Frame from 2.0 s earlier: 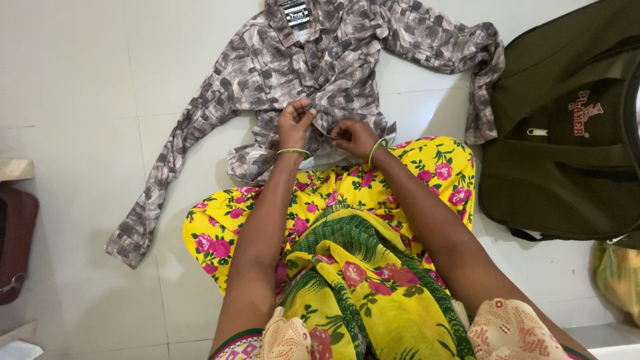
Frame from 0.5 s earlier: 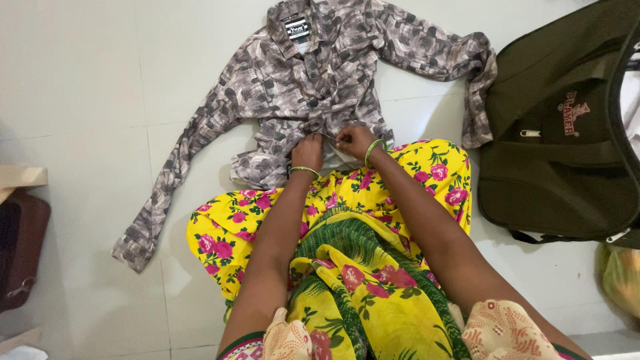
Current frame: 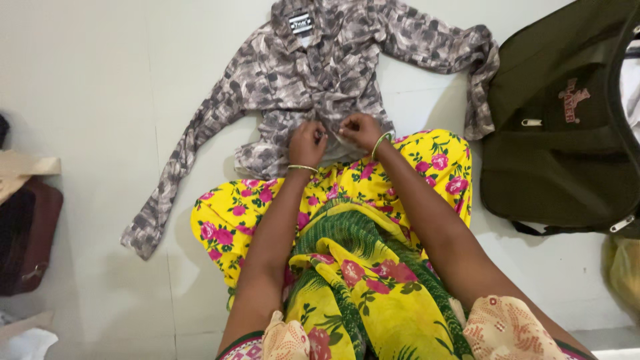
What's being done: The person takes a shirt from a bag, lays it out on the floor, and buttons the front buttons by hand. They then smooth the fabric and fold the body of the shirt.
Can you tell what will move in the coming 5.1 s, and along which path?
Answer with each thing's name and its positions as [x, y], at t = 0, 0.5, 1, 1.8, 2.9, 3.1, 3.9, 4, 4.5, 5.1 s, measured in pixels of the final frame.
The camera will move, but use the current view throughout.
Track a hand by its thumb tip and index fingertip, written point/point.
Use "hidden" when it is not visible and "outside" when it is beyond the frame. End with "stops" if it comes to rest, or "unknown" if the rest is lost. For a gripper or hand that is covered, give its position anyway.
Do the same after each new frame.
right hand: [341, 131]/[343, 128] [337, 131]/[339, 126] [337, 135]/[336, 131] [339, 132]/[337, 129] [338, 138]/[340, 134] [336, 140]/[339, 136] [333, 148]/[337, 138] [333, 148]/[337, 138] [334, 143]/[337, 134] [335, 136]/[337, 131]

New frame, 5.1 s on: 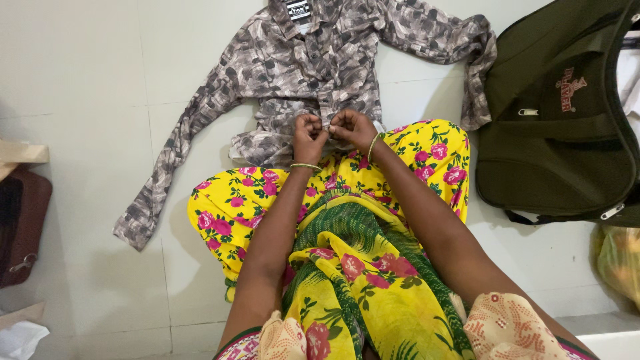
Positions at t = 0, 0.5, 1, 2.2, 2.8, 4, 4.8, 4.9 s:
left hand: [329, 129]/[316, 120] [328, 128]/[318, 118] [318, 137]/[321, 104] [302, 123]/[300, 119] [317, 128]/[305, 121] [324, 132]/[320, 126] [328, 135]/[327, 125] [327, 135]/[326, 125]
right hand: [332, 129]/[334, 125] [337, 124]/[335, 122] [341, 130]/[339, 97] [340, 126]/[333, 119] [345, 126]/[346, 100] [344, 125]/[348, 115] [337, 132]/[342, 124] [337, 132]/[342, 124]

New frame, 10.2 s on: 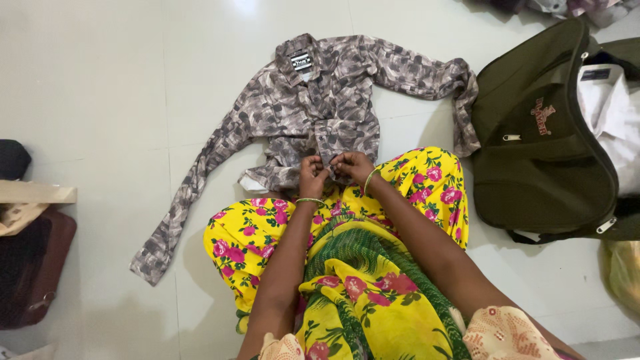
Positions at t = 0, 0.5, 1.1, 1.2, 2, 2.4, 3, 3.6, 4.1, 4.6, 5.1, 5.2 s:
grey patterned long-sleeved shirt: [316, 119] [318, 123] [319, 121] [320, 122] [325, 125] [329, 126] [315, 129] [308, 169] [296, 186] [300, 182] [344, 55] [349, 7]
left hand: [328, 169]/[319, 159] [316, 169]/[302, 160] [296, 170]/[277, 160] [293, 170]/[274, 161] [329, 188]/[318, 176] [344, 189]/[342, 175] [326, 151]/[330, 148] [308, 170]/[299, 140] [263, 164]/[229, 146] [223, 156]/[205, 172] [182, 4]/[159, 1] outside
right hand: [337, 165]/[334, 164] [373, 138]/[382, 127] [374, 146]/[384, 144] [367, 147]/[374, 146] [375, 131]/[375, 127] [372, 95]/[372, 88] [301, 210]/[294, 206] [354, 238]/[345, 237] [363, 240]/[351, 240] [379, 222]/[365, 200] [467, 32]/[454, 23] outside

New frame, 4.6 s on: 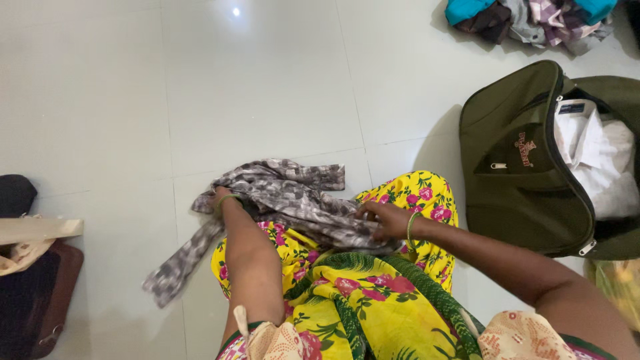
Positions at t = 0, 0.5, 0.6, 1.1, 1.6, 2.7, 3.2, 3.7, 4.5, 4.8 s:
grey patterned long-sleeved shirt: [295, 200] [331, 80] [333, 38] [312, 100] [318, 123] [338, 147] [310, 128] [265, 37] [326, 128] [329, 127]
left hand: [220, 177]/[202, 193] [179, 39]/[157, 37] [152, 15]/[131, 13] [157, 118]/[146, 118] [192, 136]/[187, 134] [218, 228]/[216, 227] [183, 93]/[186, 91] [68, 65]/[54, 57] [203, 259]/[202, 253] [211, 214]/[204, 210]
right hand: [372, 238]/[358, 216] [445, 56]/[432, 48] [474, 24]/[467, 13] [442, 99]/[440, 86] [444, 104]/[441, 93] [472, 162]/[461, 149] [415, 62]/[408, 49] outside [427, 174]/[421, 169] [430, 181]/[429, 175]

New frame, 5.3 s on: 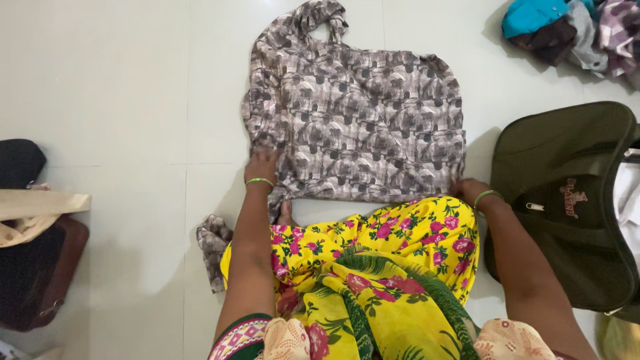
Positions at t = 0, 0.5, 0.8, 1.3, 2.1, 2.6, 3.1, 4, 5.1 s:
grey patterned long-sleeved shirt: [357, 125] [351, 129] [347, 130] [342, 127] [340, 127] [343, 124] [348, 127] [343, 132] [352, 120]
left hand: [272, 170]/[276, 151] [250, 171]/[236, 171] [238, 182]/[223, 178] [230, 116]/[224, 109] [326, 37]/[318, 35] outside [279, 86]/[266, 66] [249, 100]/[237, 90] [215, 60]/[206, 50]
right hand: [453, 198]/[448, 195] [449, 188]/[442, 181] [422, 185]/[414, 177] [412, 156]/[406, 141] [396, 170]/[382, 137] [399, 173]/[382, 140] [403, 158]/[399, 134] [437, 79]/[447, 60] [495, 46]/[500, 35]

